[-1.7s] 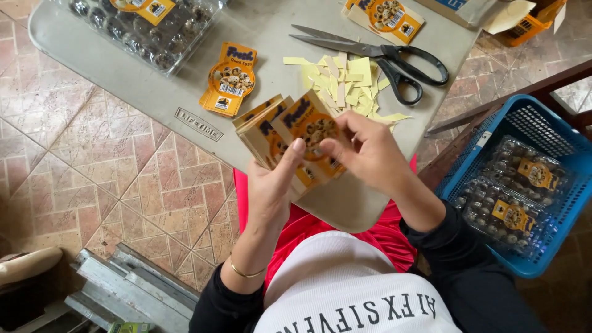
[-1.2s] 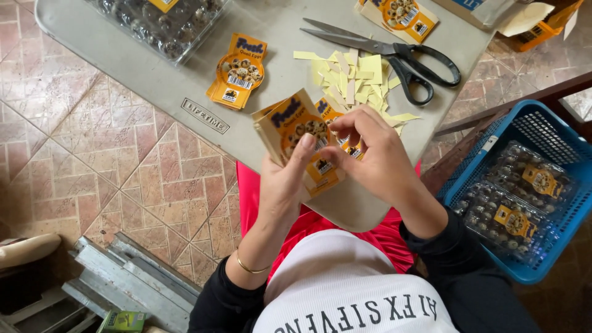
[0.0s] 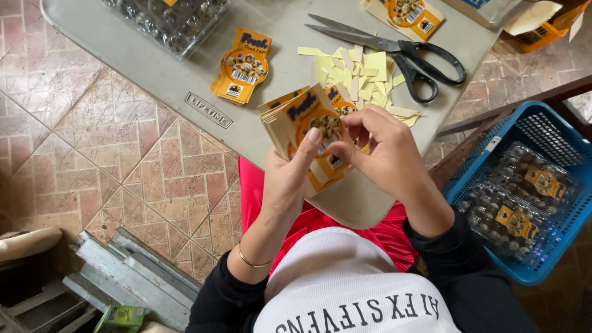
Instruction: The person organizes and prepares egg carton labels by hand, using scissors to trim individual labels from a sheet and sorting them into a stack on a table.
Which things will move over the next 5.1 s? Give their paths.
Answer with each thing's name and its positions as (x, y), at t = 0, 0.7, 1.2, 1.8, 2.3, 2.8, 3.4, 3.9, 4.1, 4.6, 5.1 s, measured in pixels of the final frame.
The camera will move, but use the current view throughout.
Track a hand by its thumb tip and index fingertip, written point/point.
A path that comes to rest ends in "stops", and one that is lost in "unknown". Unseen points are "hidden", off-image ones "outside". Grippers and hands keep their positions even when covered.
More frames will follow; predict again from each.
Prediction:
thick stack of orange labels: (301, 141) (286, 142) (289, 147) (284, 145) (287, 145) (291, 145) (283, 143) (259, 142) (260, 143) (297, 99) (299, 107)
small stack of orange labels: (340, 104) (340, 104) (340, 104) (340, 104) hidden hidden hidden (331, 127) (327, 123) (332, 125) (340, 133)
left hand: (315, 129)/(315, 120) (292, 129)/(289, 117) (298, 134)/(300, 127) (285, 129)/(288, 127) (291, 132)/(297, 128) (301, 127)/(305, 121) (302, 135)/(299, 122) (270, 133)/(271, 113) (269, 133)/(276, 119) (322, 95)/(318, 99) (315, 113)/(309, 114)
right hand: (328, 144)/(342, 127) (346, 122)/(365, 119) (335, 127)/(351, 109) (340, 121)/(358, 114) (339, 115)/(357, 112) (333, 126)/(349, 120) (323, 145)/(346, 139) (330, 151)/(345, 117) (321, 163)/(329, 132) (321, 163)/(327, 136) (337, 158)/(354, 117)

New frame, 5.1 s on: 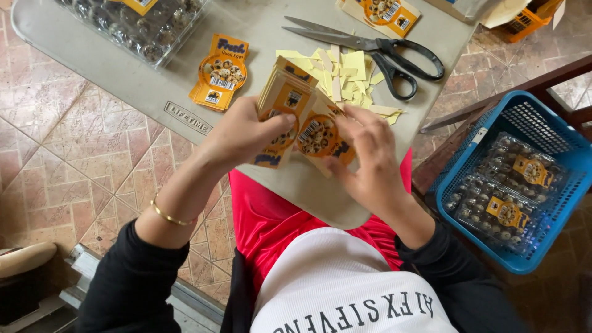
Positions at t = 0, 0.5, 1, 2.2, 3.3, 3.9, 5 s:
thick stack of orange labels: (282, 111) (253, 129) (282, 110) (297, 167) (262, 134) (281, 139) (286, 144)
small stack of orange labels: (322, 135) (329, 128) (335, 156) (340, 157) hidden outside hidden
small stack of orange labels: hidden hidden hidden hidden hidden (323, 105) (325, 125)
left hand: (298, 117)/(293, 117) (278, 138)/(287, 135) (304, 123)/(302, 120) (306, 180)/(318, 147) (278, 125)/(287, 118) (284, 128)/(291, 119) (293, 134)/(290, 123)
right hand: (321, 160)/(336, 119) (348, 135)/(355, 111) (345, 161)/(349, 142) (348, 164)/(346, 139) unknown

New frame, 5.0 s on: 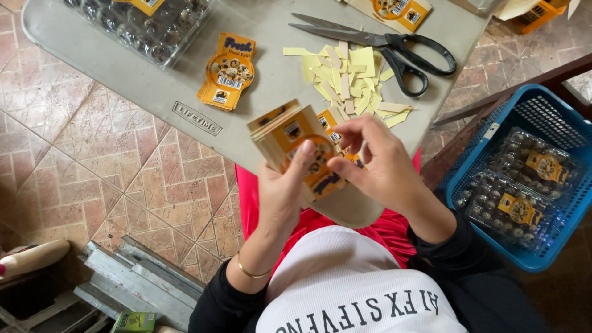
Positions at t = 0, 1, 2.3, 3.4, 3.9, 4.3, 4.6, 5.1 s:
thick stack of orange labels: (296, 153) (270, 156) (259, 151) (298, 157) (303, 156) (283, 153) (281, 154) (274, 157)
small stack of orange labels: (337, 134) (335, 149) (336, 149) (339, 143) (341, 138) (340, 143) stops
left hand: (303, 143)/(301, 132) (282, 140)/(283, 129) (263, 143)/(256, 130) (309, 146)/(311, 140) (312, 147)/(311, 139) (297, 146)/(295, 136) (297, 146)/(292, 135) (286, 146)/(287, 136)
right hand: (329, 159)/(340, 130) (342, 149)/(363, 124) (347, 148)/(363, 126) (341, 149)/(358, 146) (340, 155)/(358, 146) (348, 144)/(367, 151) (343, 148)/(358, 137) (353, 145)/(370, 134)

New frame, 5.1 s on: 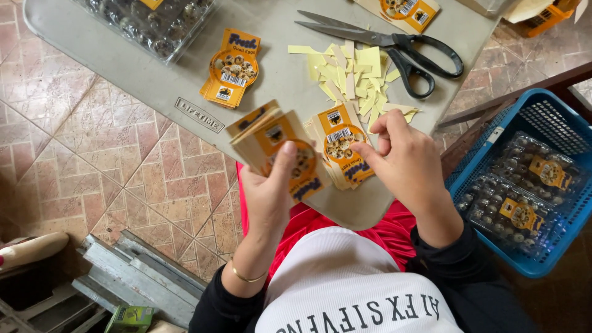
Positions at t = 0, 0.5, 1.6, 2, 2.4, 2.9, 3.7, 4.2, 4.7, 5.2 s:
thick stack of orange labels: (278, 154) (278, 153) (285, 112) (299, 110) (318, 107) (267, 120) (283, 151) (270, 117) (284, 17) (290, 15)
small stack of orange labels: (342, 145) (344, 145) (342, 146) (338, 150) (341, 152) (342, 134) (343, 138) (342, 147) (341, 152) (393, 91)
left hand: (290, 144)/(291, 133) (289, 142)/(297, 135) (299, 121)/(295, 104) (329, 116)/(319, 112) (314, 138)/(315, 133) (291, 129)/(295, 109) (300, 163)/(260, 102) (273, 102)/(278, 75) outside outside
right hand: (357, 144)/(375, 134) (357, 141)/(373, 138) (349, 169)/(369, 137) (348, 173)/(362, 139) (346, 170)/(373, 127) (368, 146)/(359, 123) (368, 150)/(365, 142) (380, 165)/(365, 152) (376, 162)/(362, 152) (419, 105)/(415, 96)

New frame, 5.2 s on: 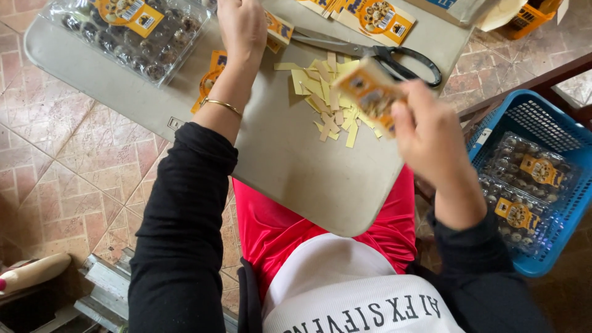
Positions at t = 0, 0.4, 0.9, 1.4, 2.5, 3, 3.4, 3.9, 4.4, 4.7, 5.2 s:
thick stack of orange labels: (276, 31) (277, 31) (269, 80) (270, 82) (282, 87) (294, 110) (311, 115) (311, 121) (296, 38) (273, 27) (259, 15)
small stack of orange labels: (373, 95) (369, 65) (310, 67) (294, 109) (302, 117) (298, 130) (316, 124) (317, 128) (299, 42) hidden hidden
left hand: (245, 2)/(239, 9) outside (236, 14)/(293, 38) (240, 55)/(301, 48) (247, 69)/(314, 59) (247, 74)/(306, 57) (294, 132)/(292, 84) (300, 133)/(300, 108) (248, 44)/(228, 11) (245, 56)/(240, 37) (272, 55)/(242, 15)
right hand: (397, 107)/(394, 99) (391, 69)/(387, 69) (330, 63)/(316, 59) (314, 92)/(299, 86) (313, 103)/(315, 44) (310, 115)/(316, 94) (329, 122)/(344, 104) (325, 122)/(341, 111) (308, 23)/(319, 26) (276, 21)/(284, 13) (264, 18)/outside

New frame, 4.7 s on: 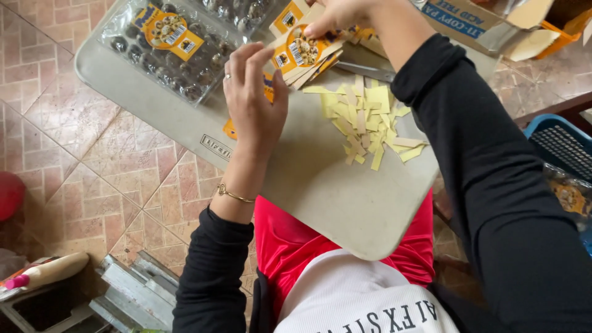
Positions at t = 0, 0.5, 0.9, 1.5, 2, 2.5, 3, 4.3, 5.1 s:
thick stack of orange labels: (305, 44) (293, 33) (293, 30) (291, 26) (298, 18) stops
loose pile of orange labels: (407, 31) (407, 31) (407, 31) (407, 31) (407, 31) (411, 28) (416, 25) (413, 14) (412, 32)
left hand: (276, 71)/(274, 53) (299, 69)/(273, 31) (301, 70)/(273, 40) (289, 72)/(273, 44) (362, 83)/(350, 61) (340, 60)/(339, 54) (336, 58)/(337, 53) (329, 52)/(329, 40) (329, 51)/(330, 42)
right hand: (305, 36)/(313, 28) (292, 32)/(296, 9) (289, 19)/(295, 9) outside (389, 51)/(405, 5) (400, 55)/(420, 7) (404, 57)/(421, 6) (407, 35)/(431, 1) (411, 30)/(423, 19)

